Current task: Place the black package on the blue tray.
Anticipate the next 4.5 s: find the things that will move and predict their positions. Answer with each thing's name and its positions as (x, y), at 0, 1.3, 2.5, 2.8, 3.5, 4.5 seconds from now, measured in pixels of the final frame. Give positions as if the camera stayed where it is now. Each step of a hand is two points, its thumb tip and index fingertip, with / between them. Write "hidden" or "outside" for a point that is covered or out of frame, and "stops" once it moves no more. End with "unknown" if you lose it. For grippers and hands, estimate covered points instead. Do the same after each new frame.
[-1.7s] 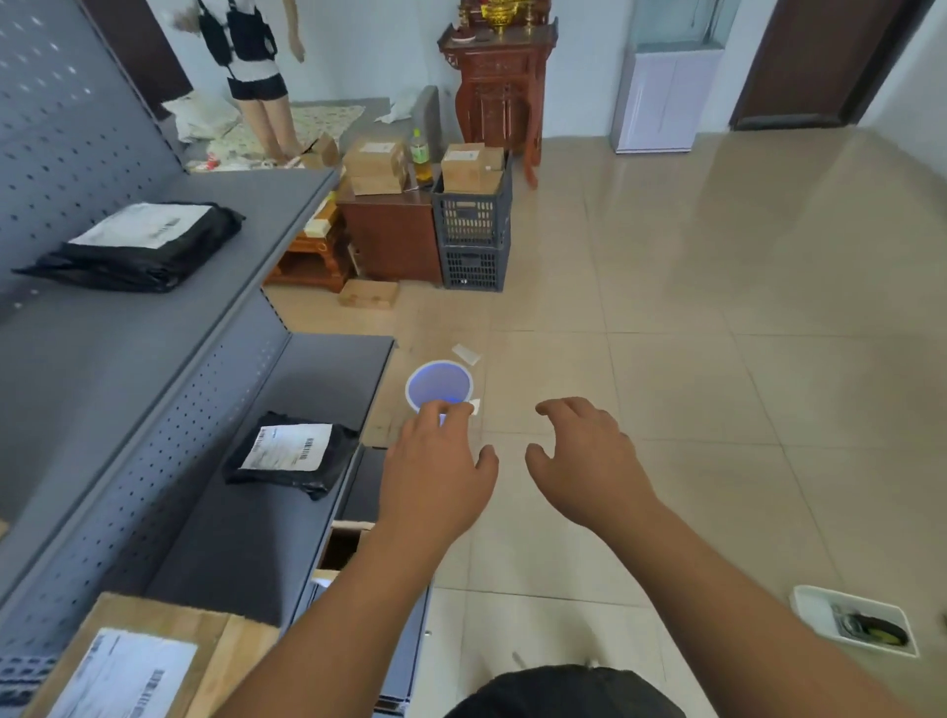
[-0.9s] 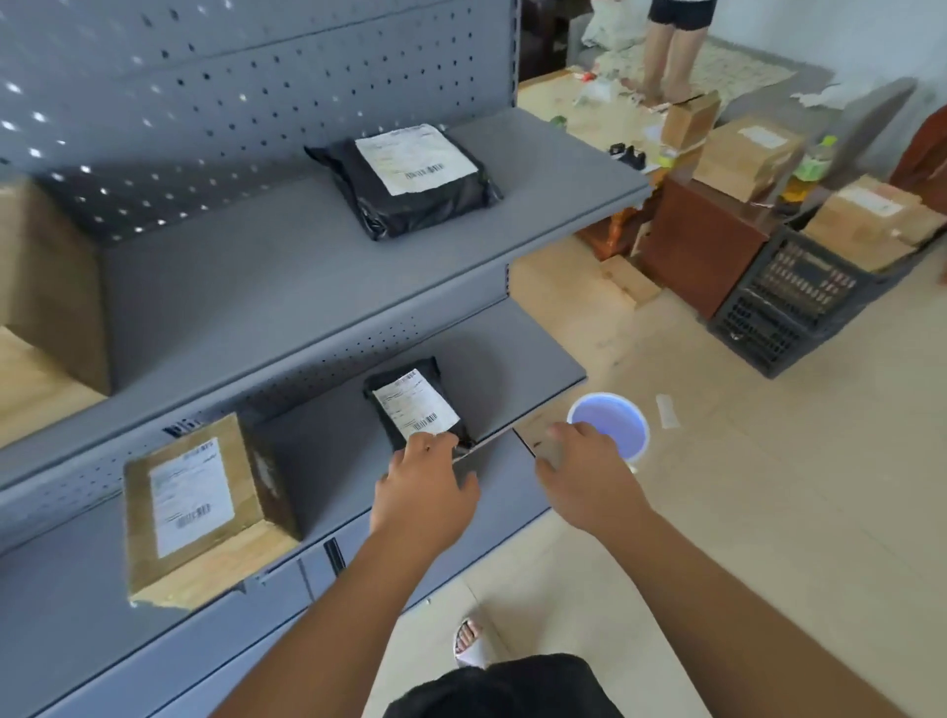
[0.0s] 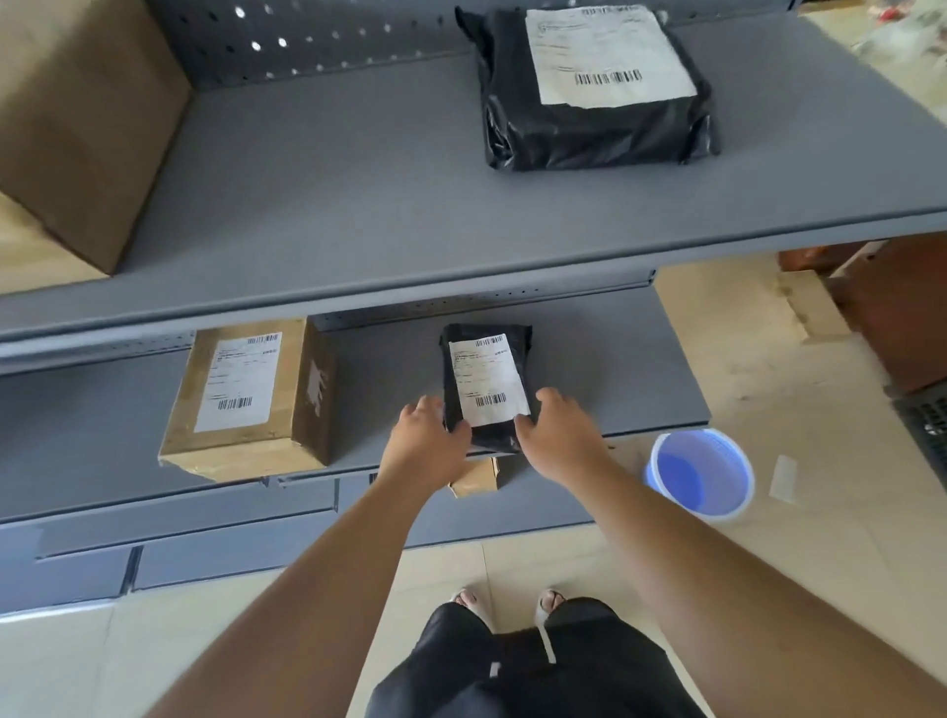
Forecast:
black plastic package with white label: (487, 385) (474, 396) (130, 643) outside outside outside
left hand: (463, 418)/(444, 402) (442, 410)/(434, 406) outside outside outside unknown
right hand: (523, 413)/(539, 403) (507, 408)/(501, 405) (135, 683)/(119, 688) outside outside outside

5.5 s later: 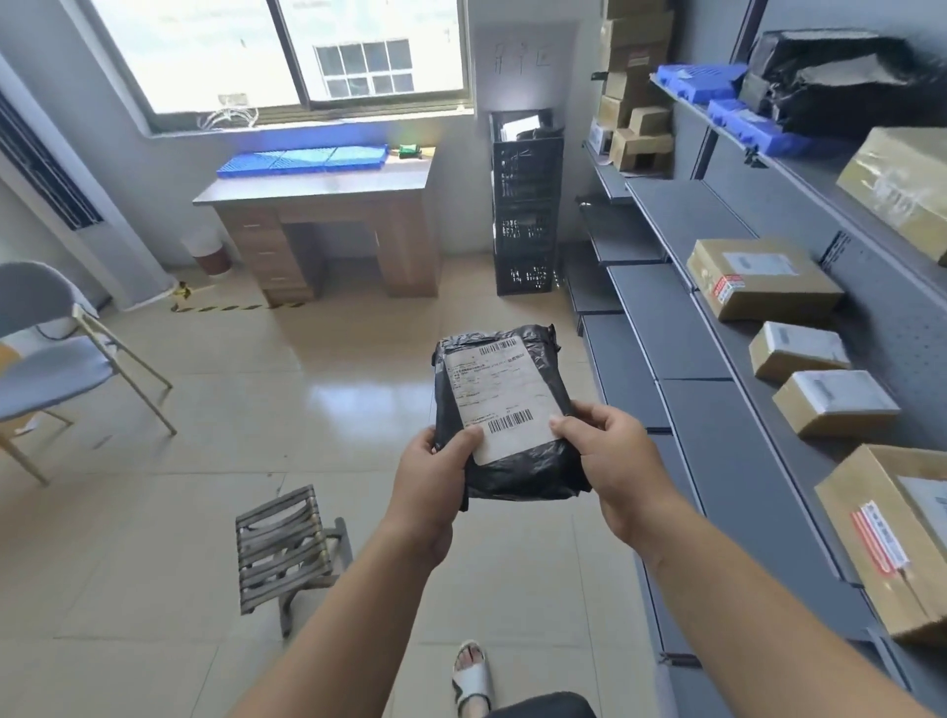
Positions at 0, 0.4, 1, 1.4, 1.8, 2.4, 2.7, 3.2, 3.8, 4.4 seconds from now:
black plastic package with white label: (502, 412) (497, 277) (529, 168) (532, 130) (560, 95) (668, 33) (728, 16) outside (839, 1) (820, 49)
left hand: (476, 431)/(476, 427) (472, 285)/(473, 284) (512, 175)/(511, 179) (517, 134)/(517, 136) (544, 97)/(546, 96) (647, 34)/(653, 36) (701, 16)/(708, 23) outside/(772, 1) outside (807, 6)/(826, 14)
right hand: (555, 420)/(549, 405) (530, 286)/(525, 275) (554, 172)/(549, 167) (554, 134)/(554, 125) (578, 98)/(579, 93) (677, 35)/(683, 28) (725, 18)/(735, 7) outside (826, 0)/outside (840, 15)/(872, 11)

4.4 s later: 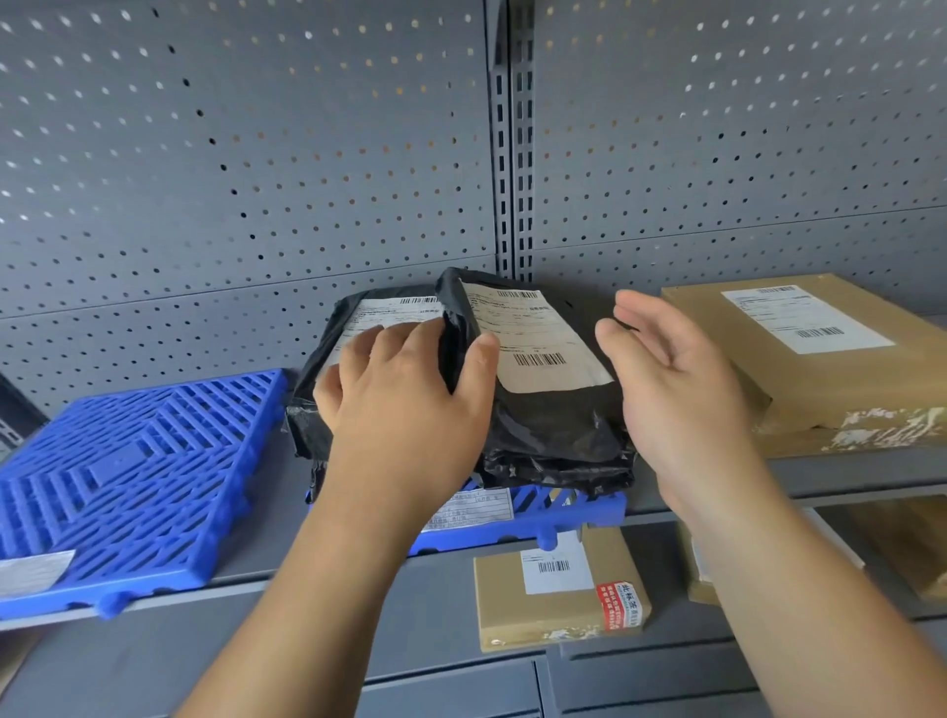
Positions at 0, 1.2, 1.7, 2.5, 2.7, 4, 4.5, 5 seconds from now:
black plastic package with white label: (533, 364) (538, 382) (538, 382) hidden hidden hidden hidden hidden
left hand: (487, 333)/(448, 316) (520, 556)/(463, 445) outside/(719, 617) unknown
right hand: (603, 317)/(612, 287) (721, 519)/(730, 457) outside unknown

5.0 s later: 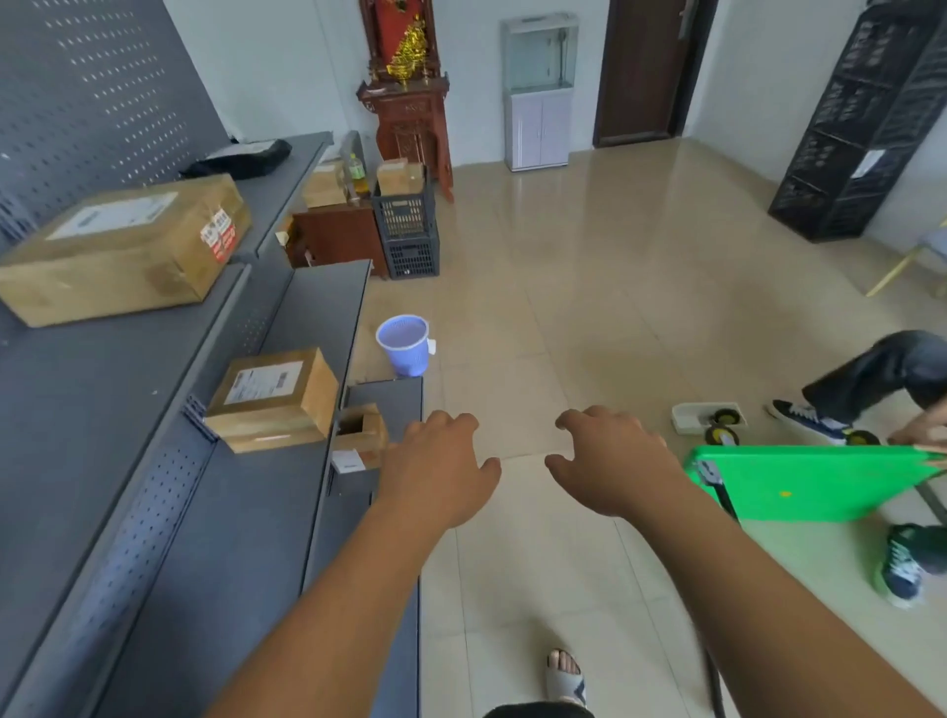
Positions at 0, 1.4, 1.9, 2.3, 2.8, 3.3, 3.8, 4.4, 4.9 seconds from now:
black plastic package with white label: (240, 157) (240, 157) (240, 157) (240, 157) (244, 153) (241, 164) (237, 152) (235, 149) (259, 160)
left hand: (496, 456)/(474, 422) (408, 167)/(398, 167) (369, 124)/(349, 121) (298, 120)/(275, 114) (250, 136)/(222, 137) (247, 150)/(249, 162) (242, 141)/(236, 142) (251, 132)/(234, 130) (289, 138)/(270, 137)
right hand: (550, 452)/(560, 422) (432, 172)/(431, 167) (381, 129)/(374, 126) (315, 121)/(305, 117) (259, 134)/(249, 130) (252, 139)/(237, 136) (251, 127)/(237, 118) (251, 126)/(236, 116) (271, 124)/(251, 113)

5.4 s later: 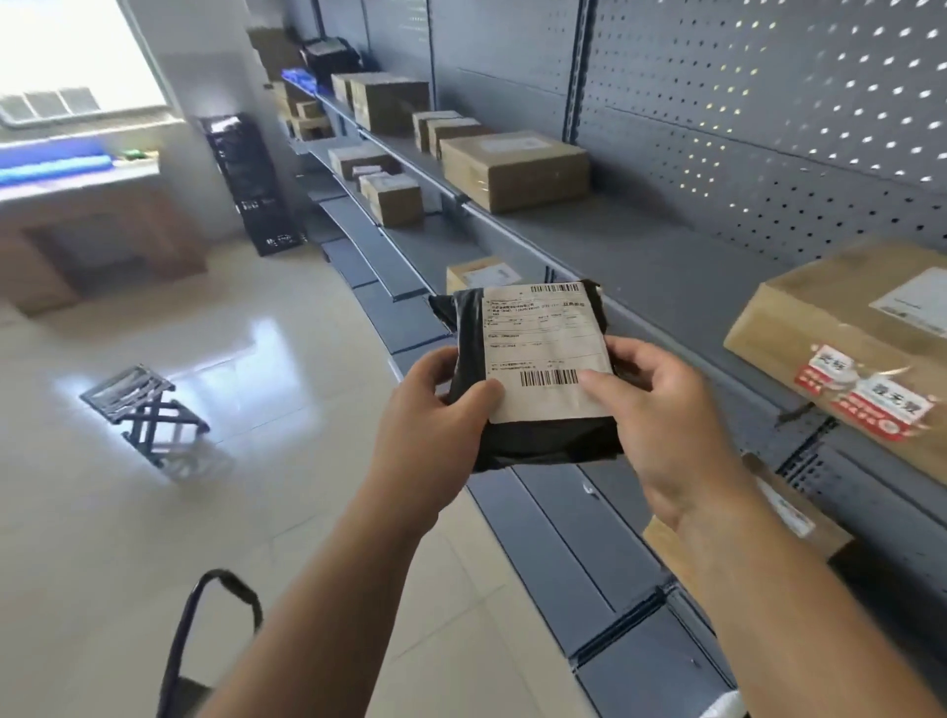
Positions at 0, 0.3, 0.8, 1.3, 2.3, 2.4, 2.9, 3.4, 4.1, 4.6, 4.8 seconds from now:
black plastic package with white label: (534, 372) (431, 318) (327, 271) (247, 220) (226, 144) (219, 140) (211, 116) (218, 93) (225, 74) (264, 45) (276, 35)
left hand: (490, 386)/(487, 350) (390, 330)/(388, 305) (301, 281)/(299, 263) (218, 219)/(215, 207) (209, 140)/(207, 133) (202, 136)/(201, 129) (192, 112)/(194, 107) (205, 92)/(205, 87) (211, 72)/(213, 66) (252, 46)/(255, 40) (267, 37)/(269, 31)
right hand: (584, 371)/(584, 339) (467, 305)/(465, 282) (357, 253)/(351, 238) (268, 208)/(263, 197) (239, 134)/(236, 129) (232, 132)/(230, 126) (222, 109)/(219, 104) (229, 88)/(227, 84) (231, 69)/(232, 65) (264, 41)/(267, 37) (273, 33)/(277, 26)

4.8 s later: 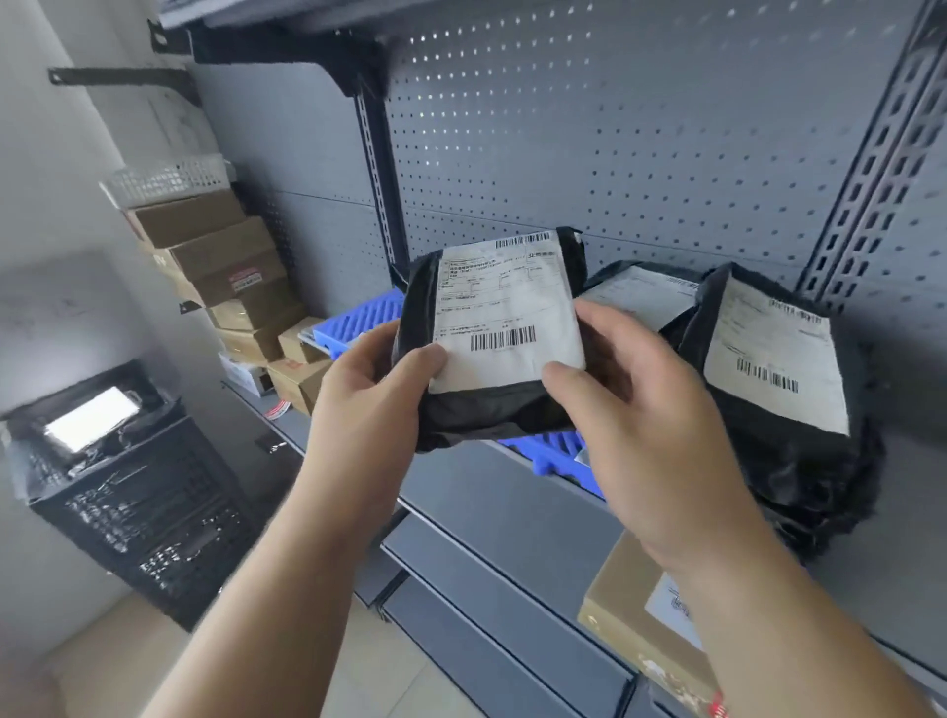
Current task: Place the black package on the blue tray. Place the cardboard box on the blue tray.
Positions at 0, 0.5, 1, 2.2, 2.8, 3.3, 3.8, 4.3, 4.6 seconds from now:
black plastic package with white label: (496, 333) (596, 241) (601, 276) (599, 289) (599, 289) hidden hidden hidden hidden
left hand: (435, 353)/(452, 325) (544, 241)/(564, 232) (560, 242)/(567, 227) (501, 303)/(507, 260) outside unknown
right hand: (554, 364)/(554, 303) (594, 263)/(602, 213) (604, 247)/(685, 186) (607, 413)/(712, 336) unknown

